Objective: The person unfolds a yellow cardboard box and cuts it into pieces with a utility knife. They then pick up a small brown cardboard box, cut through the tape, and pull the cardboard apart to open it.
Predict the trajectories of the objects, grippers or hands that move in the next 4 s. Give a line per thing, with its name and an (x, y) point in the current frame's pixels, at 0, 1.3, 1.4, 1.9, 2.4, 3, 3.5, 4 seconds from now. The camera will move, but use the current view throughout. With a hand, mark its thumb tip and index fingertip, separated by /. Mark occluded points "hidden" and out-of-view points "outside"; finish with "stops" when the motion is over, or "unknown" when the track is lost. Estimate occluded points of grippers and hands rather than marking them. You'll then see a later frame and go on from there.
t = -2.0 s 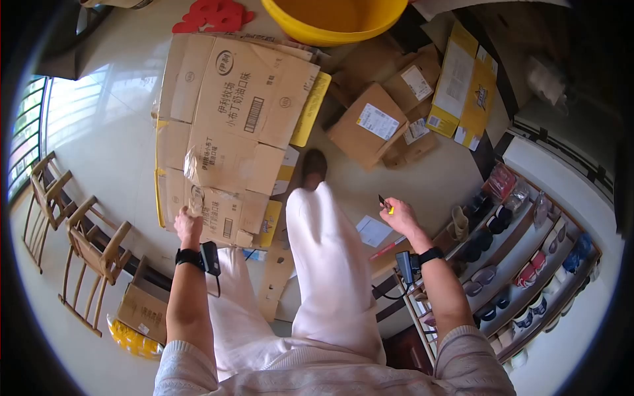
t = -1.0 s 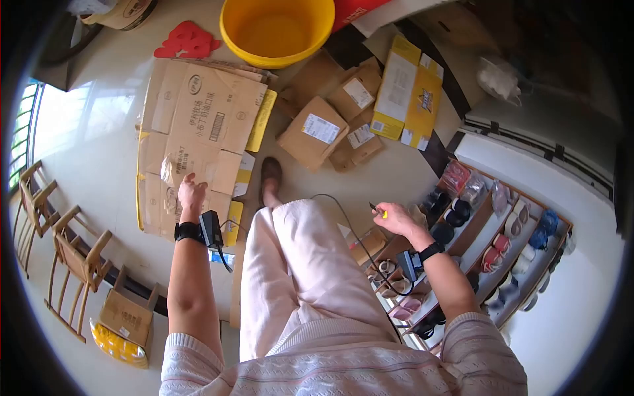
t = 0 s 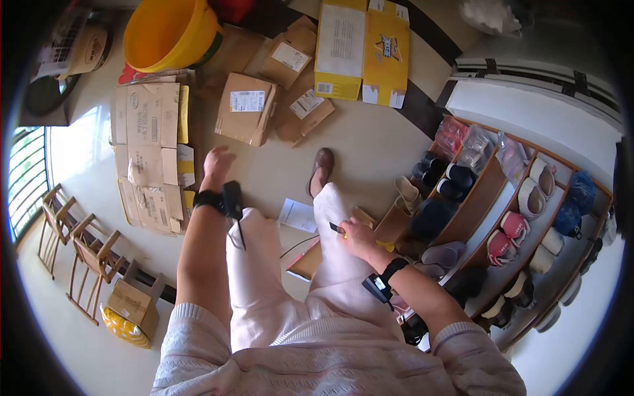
yellow utility knife: (341, 233) (357, 229) (370, 221) (399, 145) (391, 134) hidden (567, 148) (491, 295)
yellow printed cardboard box: (363, 51) (368, 55) (368, 55) (307, 78) (287, 49) (358, 9) (397, 34) (340, 78)
left hand: (231, 160)/(227, 150) (336, 76)/(338, 76) (330, 67)/(333, 66) (308, 62)/(311, 71) (219, 30)/(245, 38) unknown
right hand: (341, 235)/(342, 230) (349, 227)/(354, 223) (358, 216)/(364, 211) (383, 159)/(391, 121) (369, 149)/(354, 88) unknown

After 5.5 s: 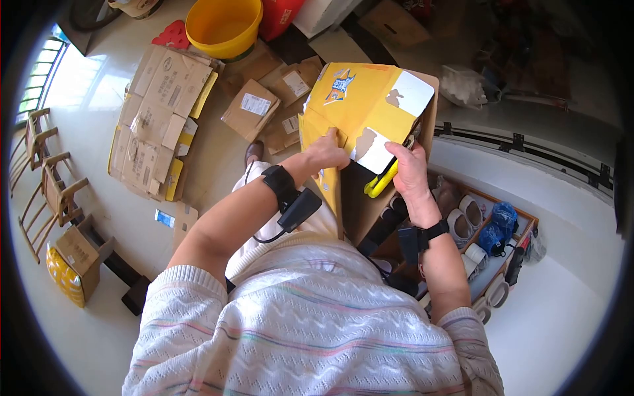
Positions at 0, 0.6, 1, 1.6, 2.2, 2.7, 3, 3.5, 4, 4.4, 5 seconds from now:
yellow utility knife: (386, 176) (387, 184) (379, 192) (373, 193) (375, 176) (407, 190) (416, 204) (433, 220) (430, 232) (426, 245) (445, 237)
yellow printed cardboard box: (365, 124) (376, 136) (367, 135) (361, 130) (347, 115) (326, 139) (322, 139) (336, 120) (334, 140) (339, 158) (353, 159)
left hand: (350, 160)/(335, 132) (320, 151)/(323, 146) (320, 151)/(320, 142) (313, 137)/(313, 131) (297, 123)/(293, 124) (279, 156)/(277, 159) (267, 156)/(269, 151) (263, 139)/(262, 135) (282, 127)/(285, 121) (301, 162)/(304, 144) (287, 169)/(283, 165)
right hand: (389, 144)/(391, 128) (380, 159)/(382, 148) (367, 169)/(368, 162) (357, 166)/(359, 160) (360, 161)/(360, 159) (392, 171)/(392, 167) (401, 186)/(400, 180) (424, 194)/(424, 190) (402, 222)/(404, 207) (396, 248)/(400, 239) (419, 238)/(416, 227)

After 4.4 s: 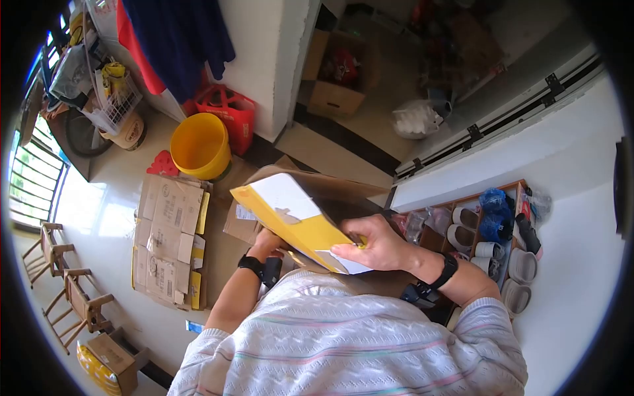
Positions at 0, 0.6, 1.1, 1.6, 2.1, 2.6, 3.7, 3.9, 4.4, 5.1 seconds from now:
yellow utility knife: (362, 241) (381, 231) (392, 221) (422, 236) (444, 211) (464, 203) (445, 221) (430, 230) (442, 232) (384, 208)
yellow printed cardboard box: (302, 220) (319, 219) (324, 215) (331, 196) (328, 168) (317, 137) (326, 148) (313, 156) (301, 152) (324, 200)
left hand: (288, 239)/(286, 225) (283, 250)/(280, 250) (275, 247)/(272, 251) (267, 227)/(268, 230) (248, 198)/(249, 195) (230, 197)/(228, 190) (210, 171)/(209, 162) (218, 133)/(248, 119) (320, 174)/(323, 167) (299, 237)/(303, 233)
right hand: (335, 250)/(341, 245) (358, 240)/(356, 235) (369, 230)/(365, 221) (410, 204)/(408, 197) (456, 177)/(451, 174) (483, 161)/(473, 158) (466, 185)/(459, 181) (448, 192)/(438, 187) (428, 195)/(428, 201) (364, 191)/(365, 192)

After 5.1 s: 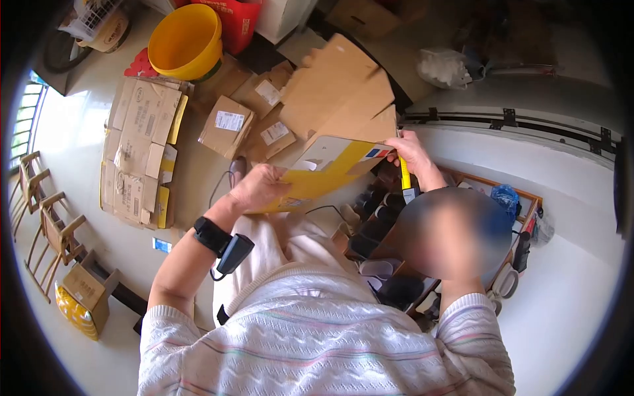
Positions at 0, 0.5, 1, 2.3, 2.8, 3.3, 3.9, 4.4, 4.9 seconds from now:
yellow utility knife: (404, 170) (359, 203) (334, 201) (337, 158) (367, 177) (396, 178) (439, 147) (377, 237) (374, 209)
yellow printed cardboard box: (332, 139) (303, 139) (302, 153) (248, 120) (285, 138) (265, 133) (353, 201) (326, 235) (305, 217)
left hand: (288, 185)/(293, 178) (284, 183)/(309, 159) (269, 186)/(274, 183) (202, 227)/(201, 217) (241, 208)/(247, 169) (238, 236)/(258, 200) (230, 247)/(270, 230) (214, 238)/(247, 227) (214, 227)/(239, 206)
right hand: (385, 140)/(386, 141) (350, 172)/(348, 166) (323, 166)/(325, 160) (273, 182)/(280, 165) (297, 201)/(307, 179) (355, 188)/(346, 146) (358, 215)/(325, 152) (362, 263)/(365, 238) (372, 219)/(372, 208)

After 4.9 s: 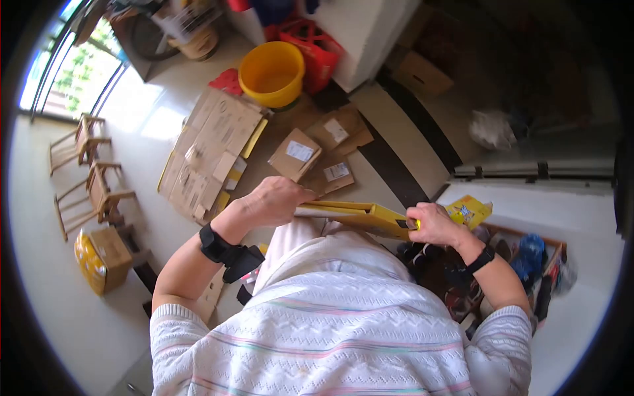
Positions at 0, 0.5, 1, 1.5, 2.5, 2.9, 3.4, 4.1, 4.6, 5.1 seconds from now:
yellow utility knife: (415, 225) (399, 191) (285, 170) (209, 156) (181, 96) (214, 124) (223, 129) (243, 117) (254, 87) (259, 88)
yellow printed cardboard box: (362, 216) (300, 215) (203, 203) (163, 191) (145, 131) (161, 138) (172, 134) (183, 128) stops
left hand: (290, 205)/(314, 195) (238, 222)/(256, 209) (172, 213)/(187, 202) (146, 204)/(156, 192) (161, 199)/(173, 186) (162, 209)/(164, 205) (173, 210)/(172, 209) (180, 213)/(179, 214) (176, 212)/(175, 214) (170, 152)/(153, 140)
right hand: (413, 232)/(414, 224) (357, 216)/(353, 207) (253, 203)/(248, 195) (194, 188)/(189, 181) (159, 64)/(161, 69) (204, 100)/(206, 102) (214, 107)/(217, 109) (236, 90)/(240, 95) (243, 67)/(247, 70) (247, 69)/(253, 72)

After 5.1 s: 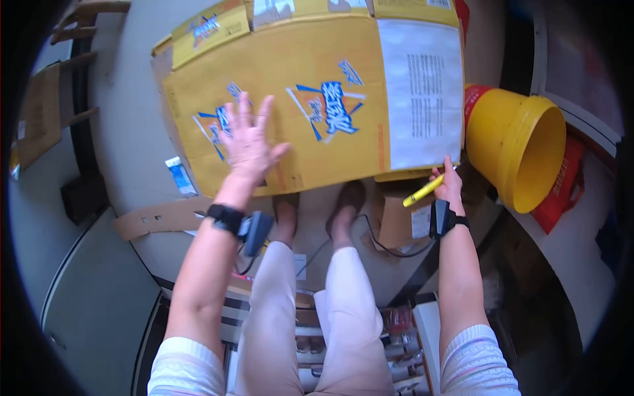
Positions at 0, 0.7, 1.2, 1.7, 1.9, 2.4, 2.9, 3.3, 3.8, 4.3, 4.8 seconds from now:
yellow utility knife: (426, 189) (423, 192) (425, 223) (413, 231) (418, 235) (457, 279) (451, 299) (434, 316) (427, 358) (431, 391) outside
yellow printed cardboard box: (317, 99) (324, 95) (358, 119) (352, 129) stops
open brown box with white label: (404, 220) (404, 220) (404, 220) (419, 215) (423, 218) (426, 230) (438, 265) (444, 312) (477, 342) stops
small taped brown cardboard box: hidden hidden hidden hidden hidden hidden (422, 292) (395, 303) (418, 346) (433, 382) outside
left hand: (274, 147)/(263, 99) (278, 140)/(282, 92) (270, 135)/(281, 89) (266, 129)/(281, 88) (265, 127)/(281, 87) (275, 135)/(276, 104) (415, 314)/(430, 301) (395, 313)/(410, 283) (417, 364)/(416, 333) outside/(435, 367) outside
right hand: (446, 156)/(442, 161) (441, 155)/(438, 159) (431, 184)/(431, 184) (385, 215)/(392, 201) (397, 215)/(397, 211) (441, 261)/(450, 244) (450, 297)/(453, 289) (432, 318)/(433, 314) (440, 342)/(441, 322) (445, 383)/(443, 362) outside

